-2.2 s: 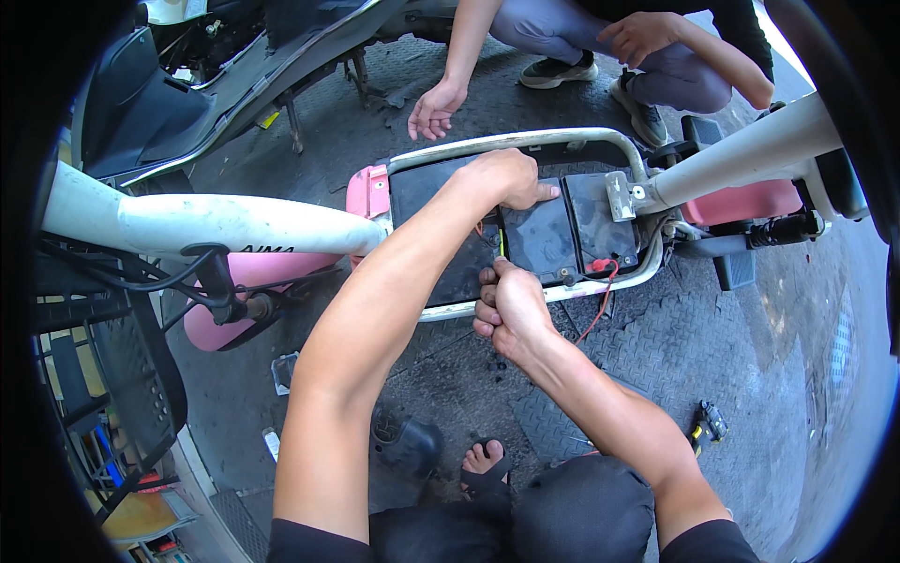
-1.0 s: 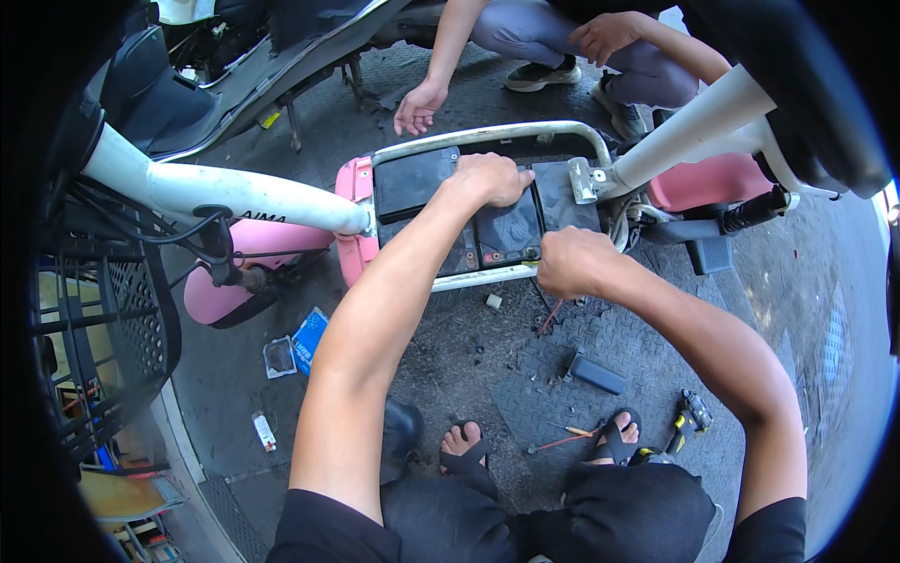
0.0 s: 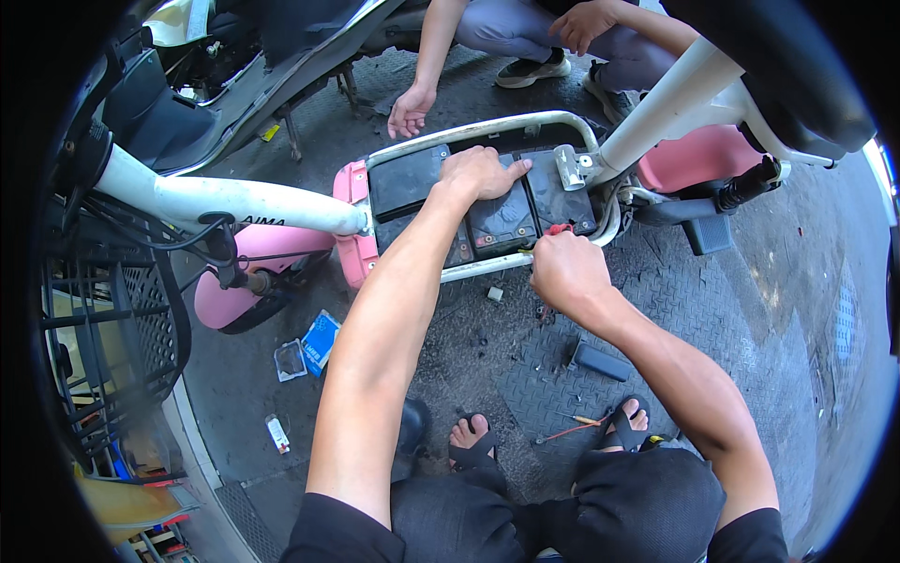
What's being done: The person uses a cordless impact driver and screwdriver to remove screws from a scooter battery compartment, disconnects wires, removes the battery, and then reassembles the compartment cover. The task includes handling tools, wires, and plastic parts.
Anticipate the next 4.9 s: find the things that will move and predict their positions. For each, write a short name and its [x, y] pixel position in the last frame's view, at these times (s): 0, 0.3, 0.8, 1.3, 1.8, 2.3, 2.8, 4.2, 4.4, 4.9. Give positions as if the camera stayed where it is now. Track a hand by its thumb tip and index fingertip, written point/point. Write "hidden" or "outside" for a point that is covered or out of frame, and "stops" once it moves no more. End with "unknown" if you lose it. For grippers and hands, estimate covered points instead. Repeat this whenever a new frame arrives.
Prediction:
black lead-acid battery: [501, 215] [495, 221] [495, 221] [483, 224] [494, 218] [494, 218] [502, 217] [495, 219] [503, 212] [500, 227]
long yellow screwdriver bit: [529, 252] [525, 261] [519, 275] [521, 271] [523, 267] [524, 263] [524, 256] [526, 281] [522, 285] [523, 249]
left hand: [529, 164]/[488, 168] [528, 172]/[485, 161] [525, 181]/[482, 161] [523, 181]/[484, 164] [523, 177]/[483, 163] [532, 207]/[481, 162] [541, 180]/[486, 159] [524, 180]/[489, 147] [527, 189]/[494, 145] [517, 263]/[486, 215]
right hand: [545, 269]/[548, 266] [543, 252]/[547, 251] [533, 301]/[539, 306] [531, 245]/[531, 243] [534, 270]/[535, 272] [541, 286]/[545, 284] [540, 276]/[544, 278] [534, 307]/[540, 309] [528, 306]/[534, 314] [514, 276]/[540, 184]

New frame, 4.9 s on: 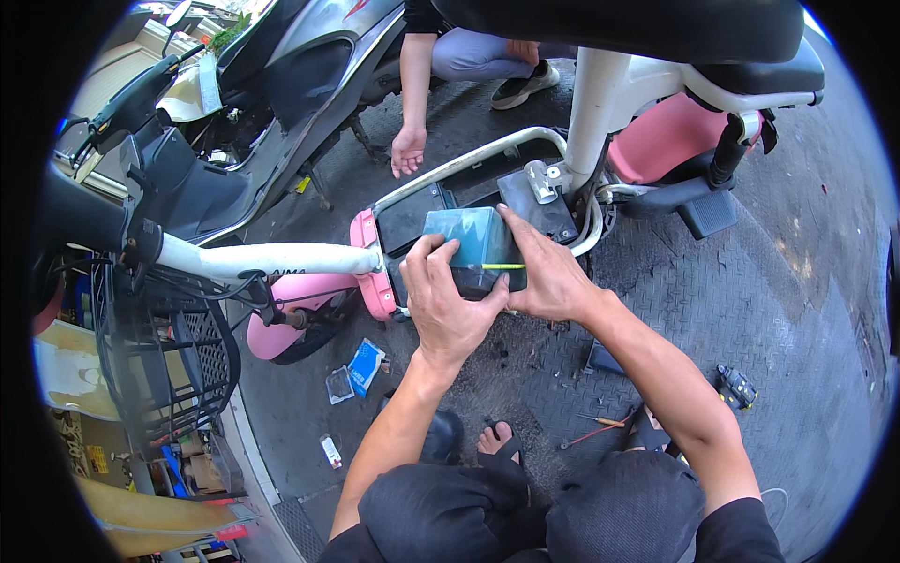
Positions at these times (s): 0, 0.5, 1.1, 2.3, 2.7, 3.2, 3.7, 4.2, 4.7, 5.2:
black lead-acid battery: [475, 251] [612, 359] [697, 300] stops
long yellow screwdriver bit: [503, 266] [658, 328] [738, 290] [490, 245] [464, 235] [478, 223] [563, 388] [570, 435] stops
left hand: [496, 280]/[453, 243] [534, 366]/[499, 313] [476, 285]/[459, 261] [453, 228]/[439, 232] [443, 223]/[439, 229] [438, 196]/[443, 205] [413, 219]/[423, 210] [429, 247]/[415, 216] [431, 239]/[411, 222] [488, 332]/[480, 325]
right hand: [500, 291]/[508, 205] [632, 342]/[630, 339] [736, 298]/[736, 308] [496, 262]/[499, 259] [461, 253]/[480, 239] [477, 242]/[484, 247] [566, 394]/[571, 391] [727, 426]/[732, 427] [725, 416]/[737, 419] [723, 419]/[733, 423]

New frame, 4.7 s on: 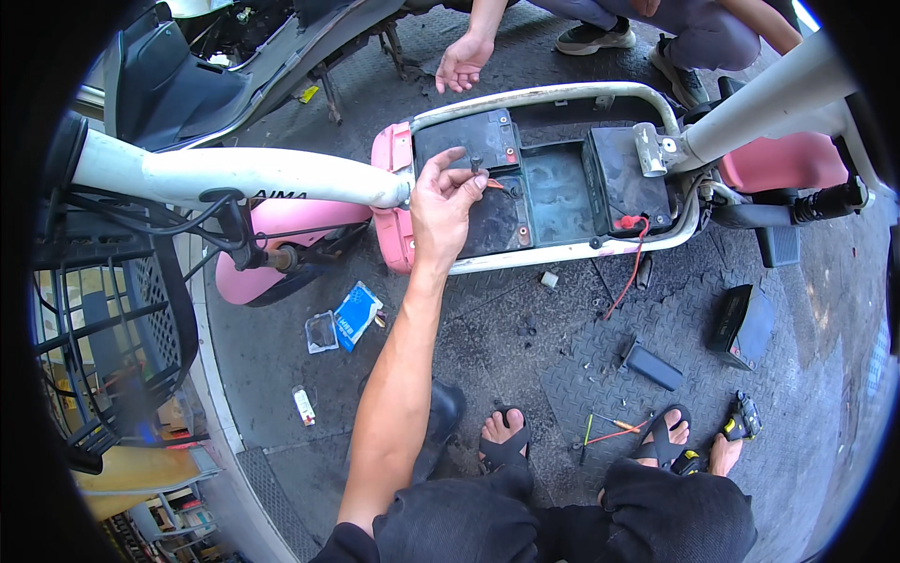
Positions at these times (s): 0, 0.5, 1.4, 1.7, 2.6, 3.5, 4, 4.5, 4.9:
long yellow screwdriver bit: [586, 436] [586, 436] [557, 275] [527, 288] [545, 199] [544, 196] [524, 191] [500, 186] [503, 195]
black and yellow cordless impact driver: [740, 421] [738, 424] [704, 386] [670, 367] [657, 250] [638, 221] [554, 122] [540, 100] [567, 146]
left hand: [483, 179]/[457, 152] [538, 313]/[531, 303] [521, 255]/[547, 261] [480, 267]/[513, 270] [534, 188]/[554, 195] [530, 186]/[553, 199] [511, 178]/[531, 184] [509, 221]/[492, 207] [504, 174]/[489, 170]
right hand: [721, 436]/[729, 441] [718, 439]/[724, 444] [668, 408]/[675, 392] [626, 390]/[635, 365] [627, 291]/[637, 244] [624, 271]/[630, 217] [616, 159]/[592, 126] [612, 150]/[602, 136] [606, 204]/[620, 169]

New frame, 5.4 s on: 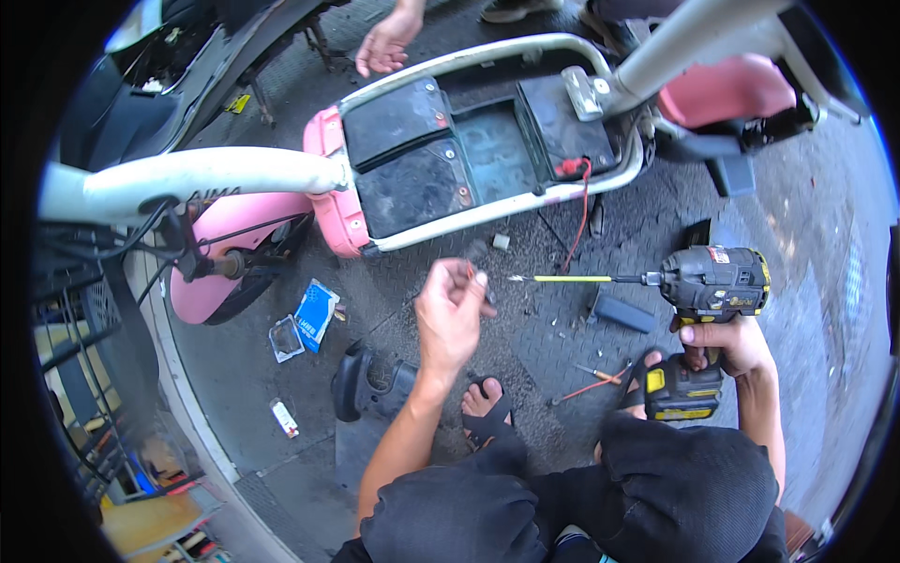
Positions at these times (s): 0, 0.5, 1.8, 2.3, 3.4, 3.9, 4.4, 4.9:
long yellow screwdriver bit: [577, 279] [614, 336] [616, 344] stops
black and yellow cordless impact driver: [712, 290] [687, 336] stops
short orange jumper wire: [475, 279] [460, 351] [461, 350] [461, 350] [461, 350] [461, 350] hidden hidden
left hand: [479, 273]/[475, 272] [442, 345]/[437, 330] [423, 220]/[392, 155] [428, 198]/[393, 161] [404, 156]/[383, 156] [400, 157]/[382, 161] [426, 317]/[410, 294] [651, 502]/[622, 485]
right hand: [681, 334]/[679, 321] [676, 359]/[677, 361] [642, 315]/[644, 309] [613, 363]/[613, 355] [619, 363]/[619, 356] [634, 339]/[632, 330] [711, 364]/[706, 365] [760, 527]/[751, 523]

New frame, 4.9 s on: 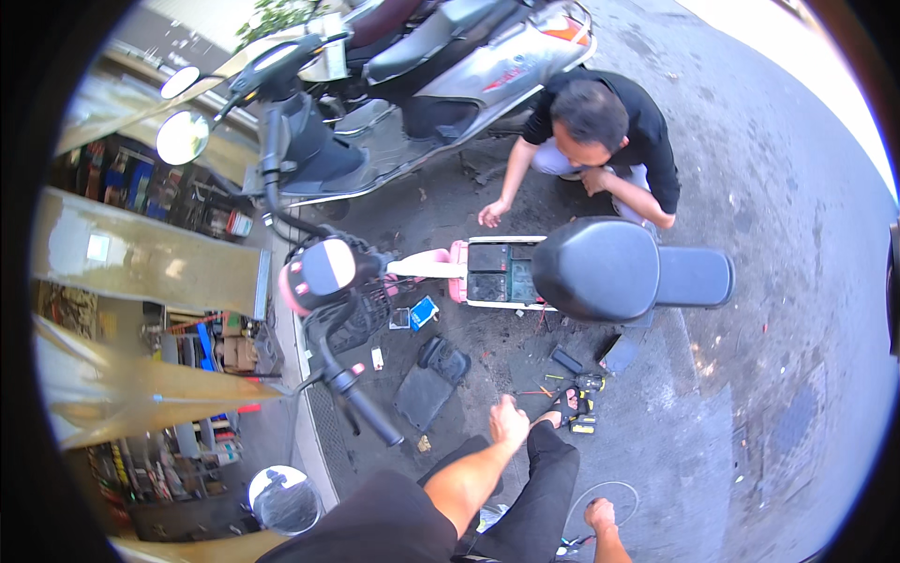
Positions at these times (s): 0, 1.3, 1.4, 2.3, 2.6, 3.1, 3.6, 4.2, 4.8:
long black-handled screwdriver: hidden hidden hidden hidden [208, 523] [208, 518] [188, 529] [225, 500] [263, 523]
left hand: [517, 411]/[511, 402] [340, 552]/[342, 551] [315, 545]/[318, 543] [255, 514]/[259, 512] [234, 501]/[240, 499] [217, 486]/[220, 482] [220, 477]/[224, 474] [226, 465]/[231, 462] [246, 507]/[252, 502]
right hand: [590, 506]/[589, 505] [312, 428]/[314, 426] [270, 430]/[273, 427] [210, 510]/[211, 508] [206, 523]/[206, 521] [206, 519]/[207, 515] [180, 522]/[181, 520] [218, 500]/[222, 500] [250, 517]/[257, 526]

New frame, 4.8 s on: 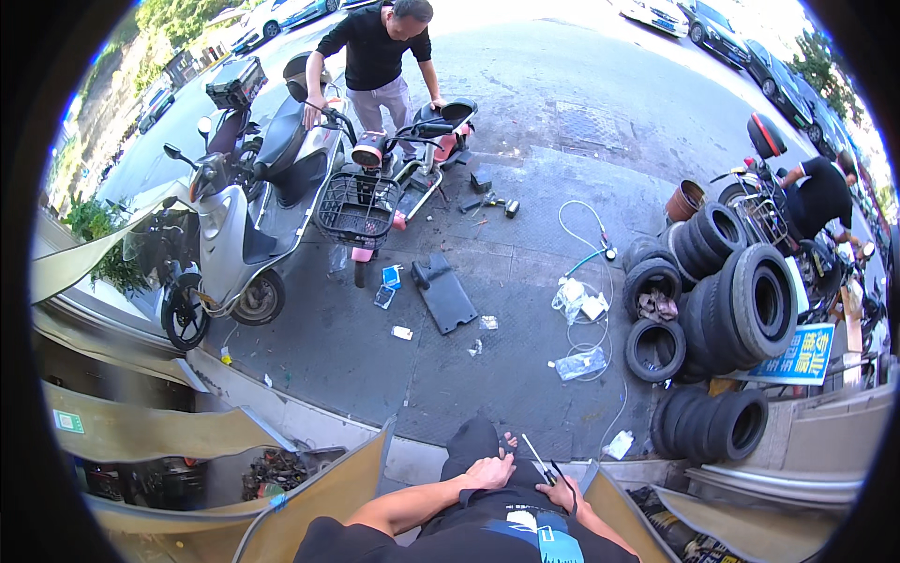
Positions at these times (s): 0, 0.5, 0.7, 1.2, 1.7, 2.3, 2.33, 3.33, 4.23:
long black-handled screwdriver: [543, 466] [536, 273] [521, 220] [434, 173] [407, 186] [419, 193] [418, 192] [415, 180] [408, 174]
left hand: [513, 471]/[506, 464] [490, 282]/[488, 301] [470, 254]/[474, 271] [475, 218]/[476, 230] [407, 210]/[404, 211] [393, 215]/[391, 213] stops
right hand: [533, 488]/[552, 492] [536, 288]/[549, 297] [527, 218]/[541, 231] [443, 172]/[445, 174] [411, 182]/[411, 181] [423, 192]/[428, 189] [423, 191]/[428, 188] [421, 178]/[423, 173] [400, 161]/[405, 168]

